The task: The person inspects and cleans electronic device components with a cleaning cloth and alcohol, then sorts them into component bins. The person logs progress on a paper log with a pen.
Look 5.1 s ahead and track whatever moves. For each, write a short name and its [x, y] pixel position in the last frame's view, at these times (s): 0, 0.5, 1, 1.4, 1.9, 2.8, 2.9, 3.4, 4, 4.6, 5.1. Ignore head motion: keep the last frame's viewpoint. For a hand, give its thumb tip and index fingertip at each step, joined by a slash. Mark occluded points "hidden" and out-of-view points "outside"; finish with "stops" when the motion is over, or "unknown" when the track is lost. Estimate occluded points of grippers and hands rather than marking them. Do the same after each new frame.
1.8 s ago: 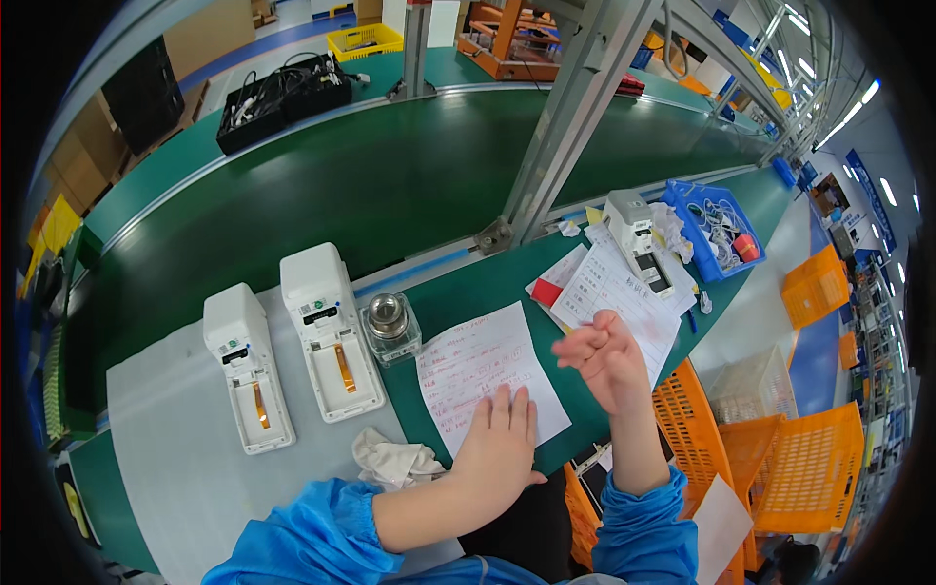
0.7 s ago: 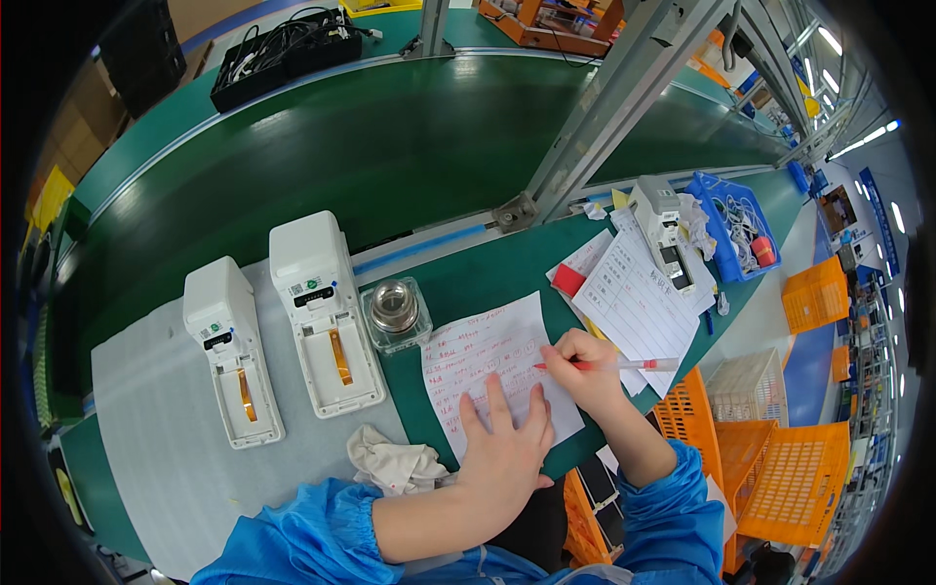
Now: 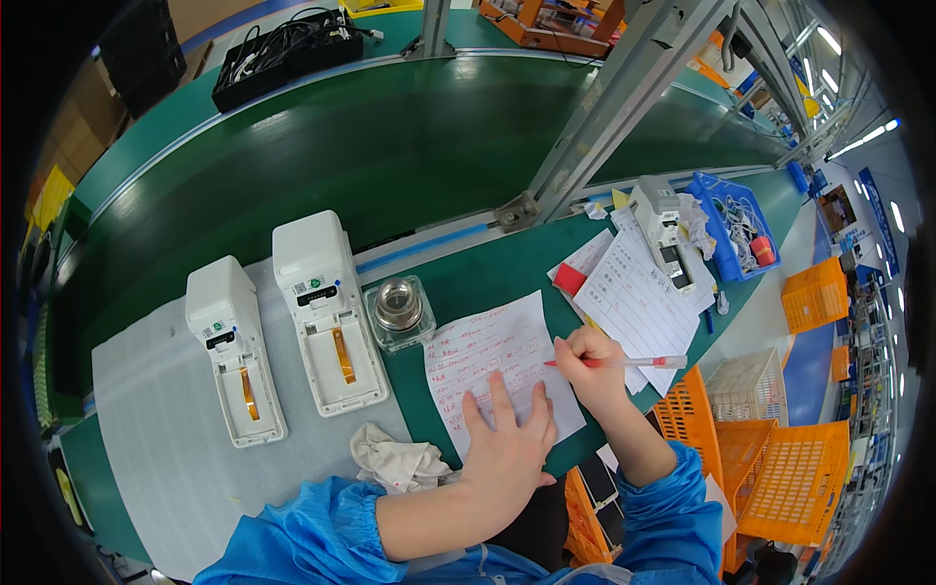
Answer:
red pen: [616, 363] [619, 359] [621, 361] [618, 363] [617, 361] [623, 361] [622, 361] [635, 351] [618, 368] stops
right hand: [558, 343]/[578, 362] [561, 343]/[580, 364] [563, 344]/[582, 365] [560, 346]/[580, 367] [558, 347]/[578, 367] [565, 343]/[583, 363] [565, 343]/[584, 364] [584, 332]/[597, 354] [553, 348]/[572, 355] [557, 346]/[575, 362] [560, 344]/[580, 360]

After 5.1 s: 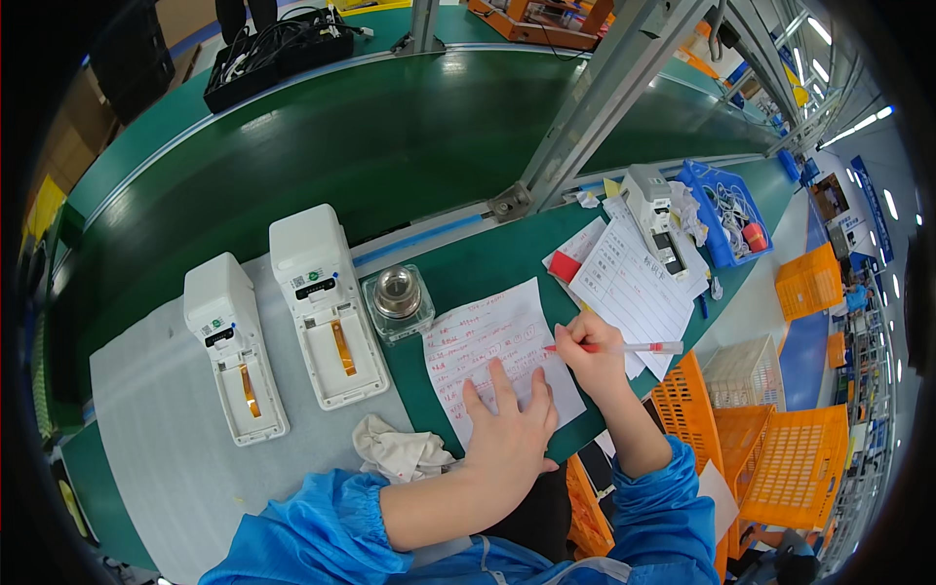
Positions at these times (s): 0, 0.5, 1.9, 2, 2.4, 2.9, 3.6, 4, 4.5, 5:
red pen: [614, 347] [614, 375] [560, 318] stops
white handheld terminal with screen: [234, 347] [234, 347] [323, 537] [364, 563] [371, 574] outside outside stops
white cleaning cloth: [399, 450] [399, 450] [399, 450] [399, 450] [399, 450] [400, 448] outside outside outside [406, 476]
left hand: [546, 463]/[543, 393] [558, 457]/[554, 382] [238, 569]/[295, 529] outside/[346, 553] [289, 555]/[377, 556] [290, 568]/outside outside/[397, 578] outside unknown
right hand: [557, 332]/[577, 346] [575, 327]/[586, 323] outside/[409, 561] outside/[397, 566] outside [424, 447]/[417, 425] outside outside outside [431, 476]/[419, 451]

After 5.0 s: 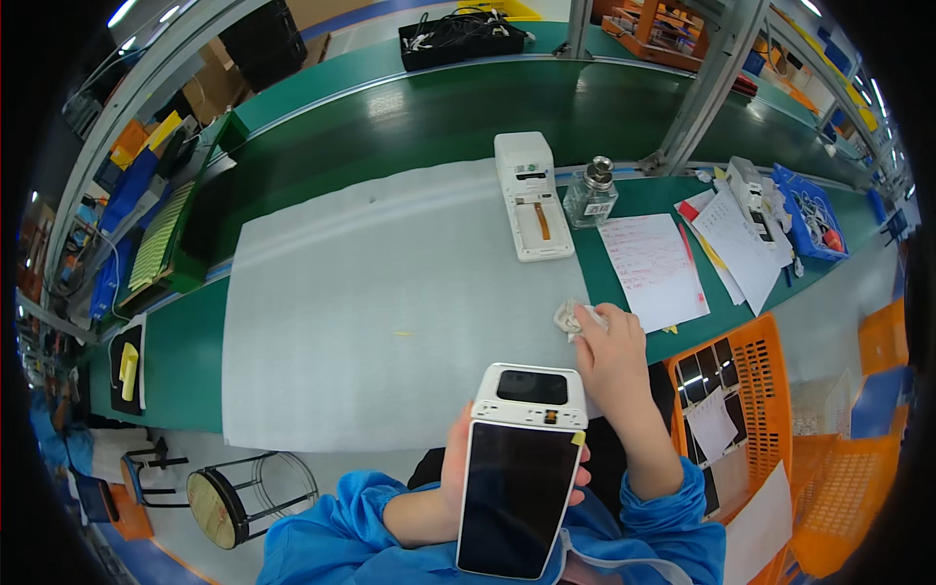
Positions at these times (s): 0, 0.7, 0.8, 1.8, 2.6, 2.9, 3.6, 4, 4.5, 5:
white handheld terminal with screen: [522, 468] [525, 454] [524, 453] [495, 416] [501, 415] [502, 415] [528, 405] [521, 406] [508, 421] [510, 423]
white cleaning cloth: [576, 319] [595, 333] [595, 333] [623, 183] [625, 182] [635, 187] [620, 176] [624, 173] [607, 180] [617, 187]
left hand: [476, 399]/[574, 414] [457, 389]/[566, 402] [452, 391]/[561, 401] [473, 357]/[539, 376] [476, 357]/[543, 374] [481, 358]/[544, 373] [506, 356]/[557, 364] [501, 347]/[555, 362] [494, 359]/[555, 378] [491, 360]/[553, 380]
right hand: [586, 339]/[586, 307] [582, 472]/[592, 448] [572, 482]/[587, 450] [604, 180]/[609, 165] [603, 190]/[605, 173] [616, 162]/[618, 145] [627, 171]/[624, 163] [626, 169]/[625, 161] [610, 167]/[609, 167] [618, 167]/[615, 164]

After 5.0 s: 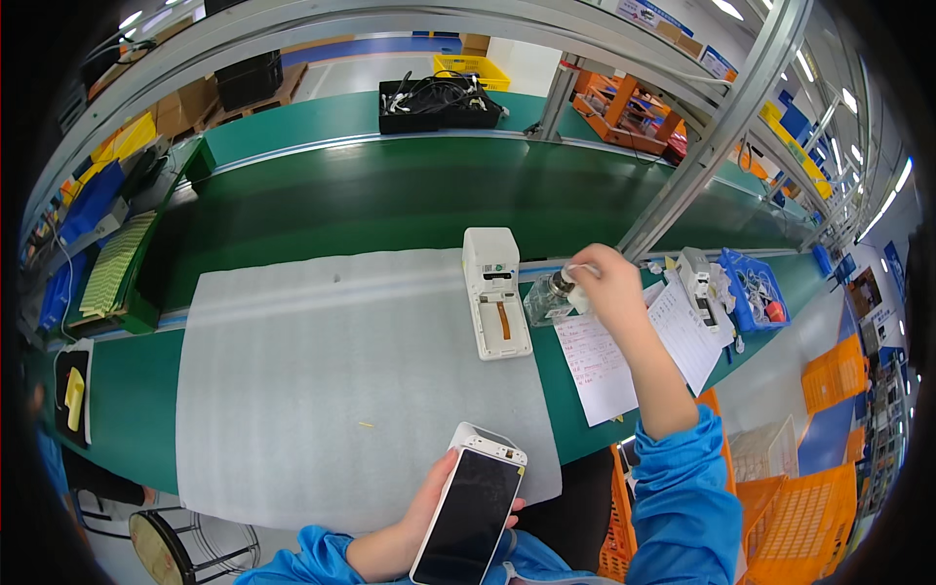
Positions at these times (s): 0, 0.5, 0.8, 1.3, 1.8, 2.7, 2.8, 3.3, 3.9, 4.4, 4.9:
white handheld terminal with screen: [472, 506] [468, 508] [467, 511] [472, 514] [472, 513] [464, 507] [464, 505] [462, 508] [451, 503] [493, 489] [511, 527]
white cleaning cloth: [579, 292] [550, 445] [507, 443] [525, 457] [508, 449] [554, 458] [565, 451] [521, 457] [564, 445] [561, 434] [561, 434]
left hand: [453, 450]/[510, 467] [454, 454]/[508, 472] [459, 460]/[509, 482] [464, 468]/[512, 498] [460, 471]/[510, 501] [433, 462]/[499, 490] [432, 460]/[498, 486] [431, 462]/[497, 489] [417, 450]/[492, 466] [421, 495]/[448, 433] [438, 472]/[550, 467]
right hand: [582, 272]/[579, 269] [554, 430]/[547, 413] [497, 449]/[501, 434] [505, 461]/[510, 454] [493, 460]/[499, 455] [535, 463]/[535, 457] [559, 437]/[558, 439] [502, 469]/[511, 461] [549, 441]/[546, 428] [513, 576]/[509, 486] [583, 565]/[479, 558]

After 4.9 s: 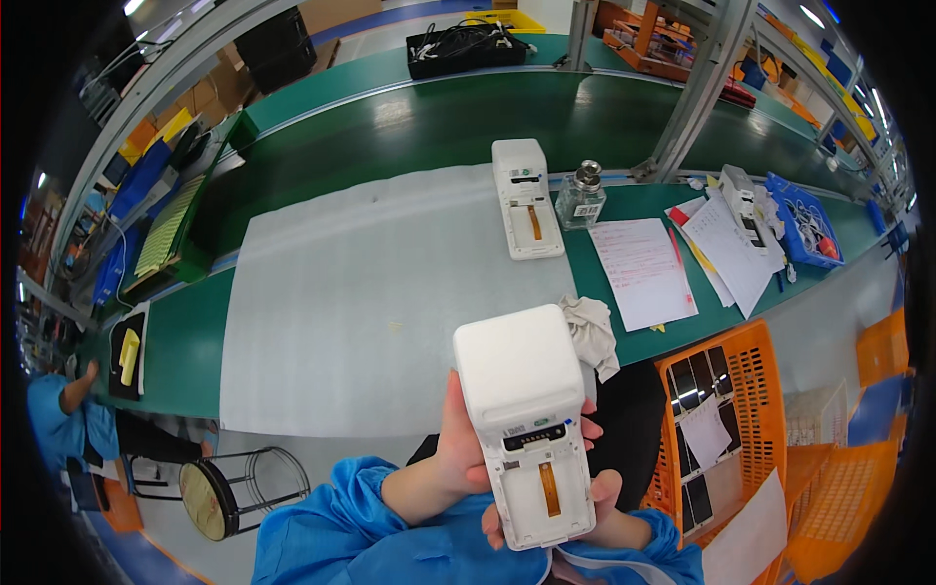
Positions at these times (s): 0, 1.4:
left hand: [450, 353]/[571, 355] [482, 410]/[546, 389]
right hand: [606, 486]/[492, 463] [640, 445]/[624, 397]

